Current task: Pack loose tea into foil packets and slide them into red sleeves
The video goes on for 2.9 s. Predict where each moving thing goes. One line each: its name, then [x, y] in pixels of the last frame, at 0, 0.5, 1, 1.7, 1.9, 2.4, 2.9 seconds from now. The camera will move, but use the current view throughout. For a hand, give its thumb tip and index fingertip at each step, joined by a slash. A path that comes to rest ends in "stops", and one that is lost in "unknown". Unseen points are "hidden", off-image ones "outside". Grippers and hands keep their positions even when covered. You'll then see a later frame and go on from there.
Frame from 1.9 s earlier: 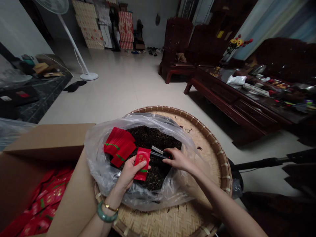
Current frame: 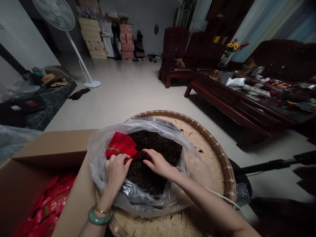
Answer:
red foil tea packet: [129, 159] [143, 171] [144, 161] [148, 163] [148, 163] [144, 162] [142, 162]
left hand: [131, 159]/[130, 160] [146, 162]/[142, 162] [145, 161]/[143, 159] [143, 157]/[146, 155] [144, 161]/[141, 152] [146, 165]/[145, 154] [146, 165]/[142, 152]
right hand: [145, 161]/[141, 151] [148, 159]/[143, 150] [152, 156]/[152, 158] [151, 159]/[145, 163] [155, 153]/[147, 163] [163, 150]/[155, 152] [170, 156]/[162, 148]

